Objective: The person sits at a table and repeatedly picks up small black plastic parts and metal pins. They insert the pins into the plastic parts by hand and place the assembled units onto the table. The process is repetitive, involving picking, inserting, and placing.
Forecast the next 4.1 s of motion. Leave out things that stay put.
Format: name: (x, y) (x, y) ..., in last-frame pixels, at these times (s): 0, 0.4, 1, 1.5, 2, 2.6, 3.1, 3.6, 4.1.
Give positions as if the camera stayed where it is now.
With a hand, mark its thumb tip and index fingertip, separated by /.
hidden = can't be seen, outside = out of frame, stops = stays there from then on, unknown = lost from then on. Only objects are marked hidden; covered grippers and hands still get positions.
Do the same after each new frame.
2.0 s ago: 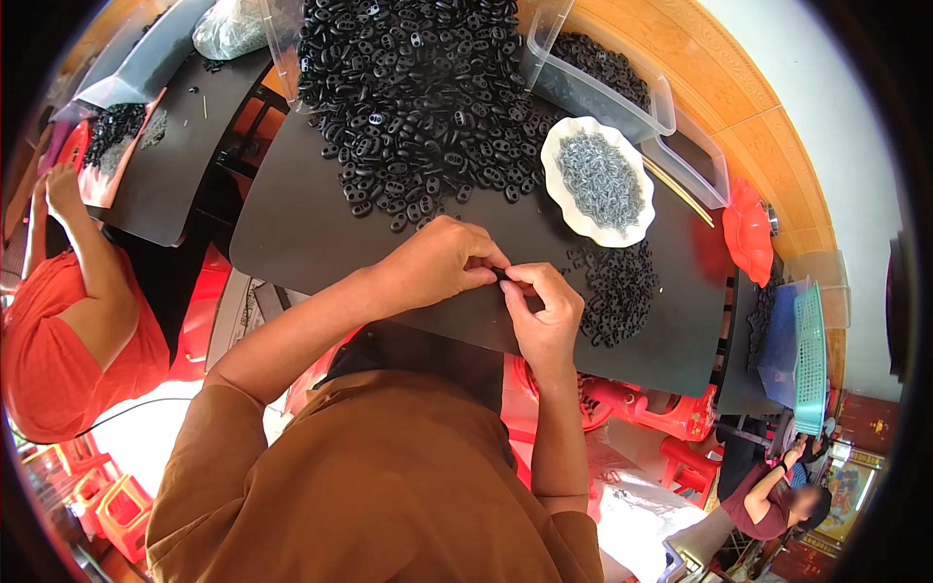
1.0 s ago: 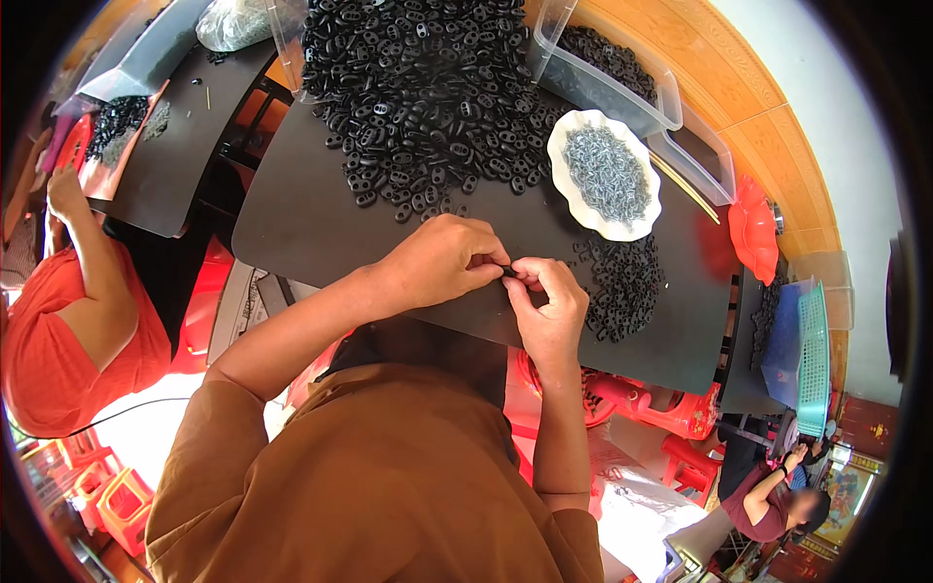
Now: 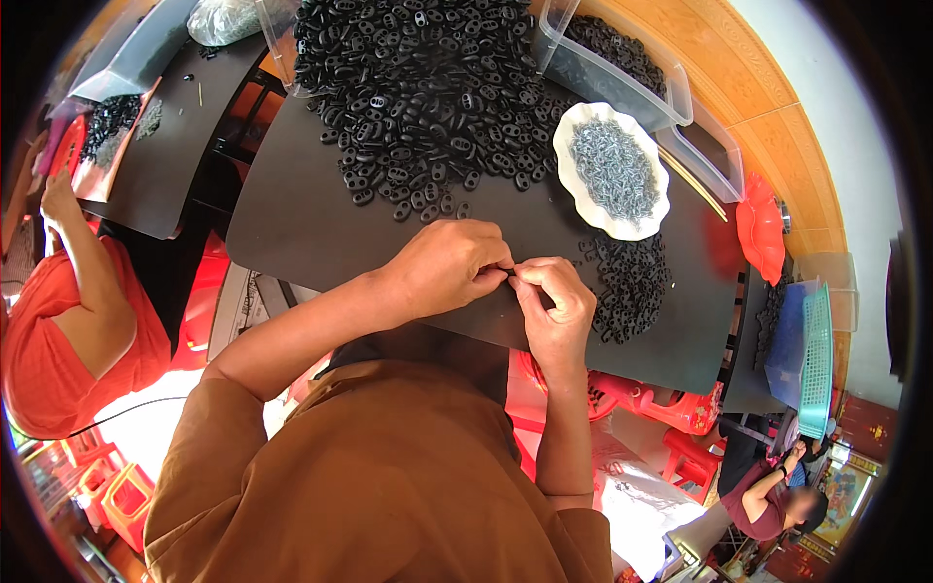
black oval plastic cord lock: (510, 271) (510, 272) (524, 254) (525, 252) (524, 255) (520, 262) (580, 204) hidden hidden
left hand: (494, 269)/(501, 265) (493, 269)/(499, 265) (512, 254)/(509, 253) (513, 255)/(518, 252) (512, 259)/(523, 250) (512, 257)/(514, 259) (507, 252)/(521, 244) (501, 268)/(519, 251) (591, 190)/(596, 185)
right hand: (517, 276)/(523, 276) (519, 275)/(521, 275) (540, 264)/(547, 238) (523, 262)/(528, 242) (519, 266)/(529, 244) (514, 271)/(525, 258) (589, 213)/(587, 201) (649, 161)/(647, 162) (571, 271)/(577, 256)

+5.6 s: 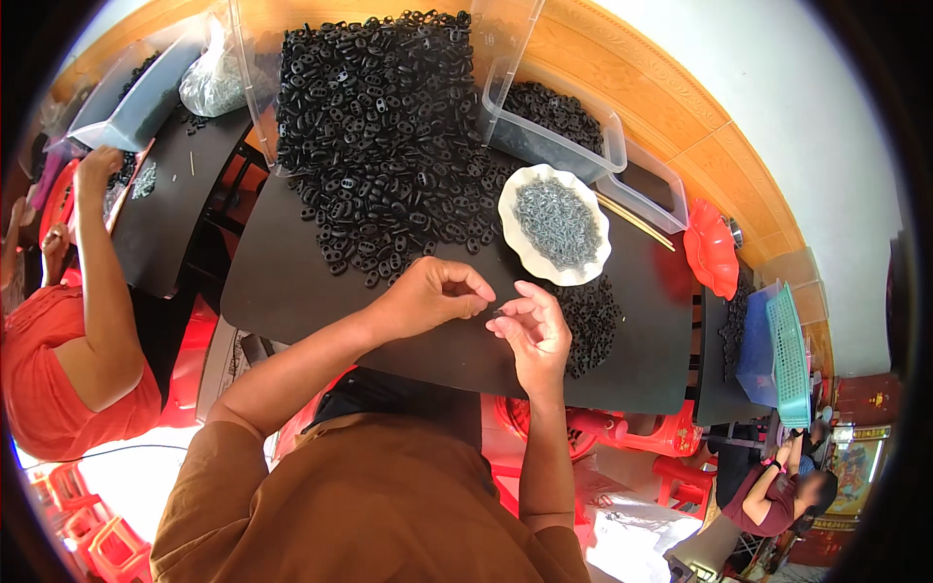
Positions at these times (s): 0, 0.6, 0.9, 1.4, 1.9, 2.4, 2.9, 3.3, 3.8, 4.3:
small black plastic insert: (497, 312) (491, 314) (495, 315) (491, 317) (492, 318) (486, 320) (480, 325) (488, 322) stops
left hand: (483, 304)/(487, 300) (481, 316)/(481, 312) (485, 314)/(487, 313) (481, 311)/(484, 309) (483, 320)/(484, 317) (477, 321)/(481, 315) (471, 325)/(480, 316) (478, 320)/(492, 305) (481, 315)/(491, 301) (483, 322)/(495, 308)
right hand: (498, 319)/(516, 283) (489, 321)/(503, 307) (492, 321)/(498, 315) (496, 321)/(498, 315) (495, 320)/(500, 315) (488, 326)/(492, 321) stops

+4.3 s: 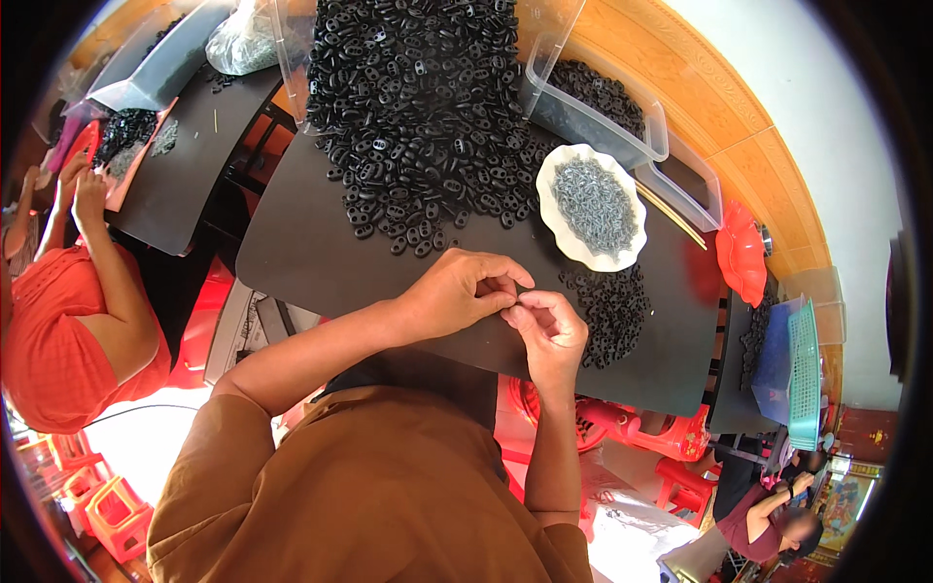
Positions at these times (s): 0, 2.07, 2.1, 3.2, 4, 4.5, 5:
left hand: (511, 300)/(525, 287) (492, 281)/(501, 272) (491, 279)/(500, 270) (505, 295)/(512, 293) (505, 295)/(513, 289) (502, 302)/(511, 295) (494, 307)/(500, 301)

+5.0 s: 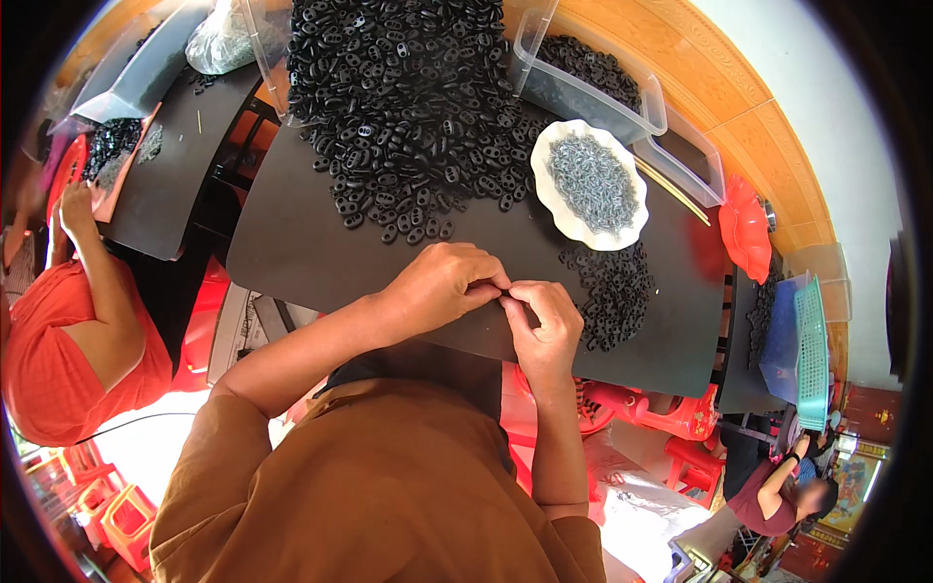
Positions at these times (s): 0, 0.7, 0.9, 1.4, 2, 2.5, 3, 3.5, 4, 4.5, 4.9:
left hand: (493, 292)/(499, 285) (490, 304)/(496, 301) (492, 306)/(498, 301) (494, 297)/(502, 288) (490, 299)/(505, 283) (570, 202)/(572, 196) (579, 208)/(574, 204) (576, 188)/(579, 186) (526, 258)/(529, 258) (516, 272)/(522, 269) (516, 273)/(520, 269)
right hand: (509, 297)/(516, 293) (504, 310)/(510, 302) (506, 308)/(510, 304) (508, 300)/(519, 296) (626, 170)/(630, 161) (561, 265)/(568, 250) (566, 265)/(577, 265) (581, 267)/(582, 255) (549, 277)/(552, 261) (536, 283)/(540, 269) (536, 283)/(542, 273)

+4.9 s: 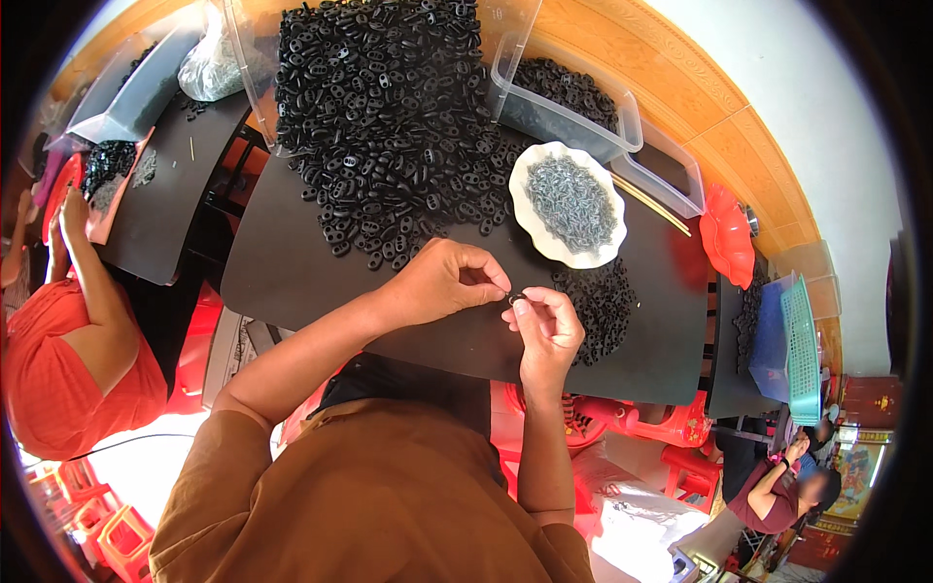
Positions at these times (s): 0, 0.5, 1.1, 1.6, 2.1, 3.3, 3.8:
small black plastic insert: (516, 297) (512, 299) (507, 304) (508, 302) (511, 299) (510, 302) (497, 308)
left hand: (498, 294)/(502, 290) (496, 300)/(501, 296) (498, 303)/(501, 300) (497, 302)/(499, 298) (497, 297)/(502, 291) (498, 303)/(509, 294) (422, 230)/(426, 220)
right hand: (517, 303)/(523, 293) (514, 304)/(519, 295) (509, 311)/(514, 303) (507, 312)/(516, 302) (508, 310)/(514, 296) (505, 310)/(510, 303) (500, 313)/(504, 308)

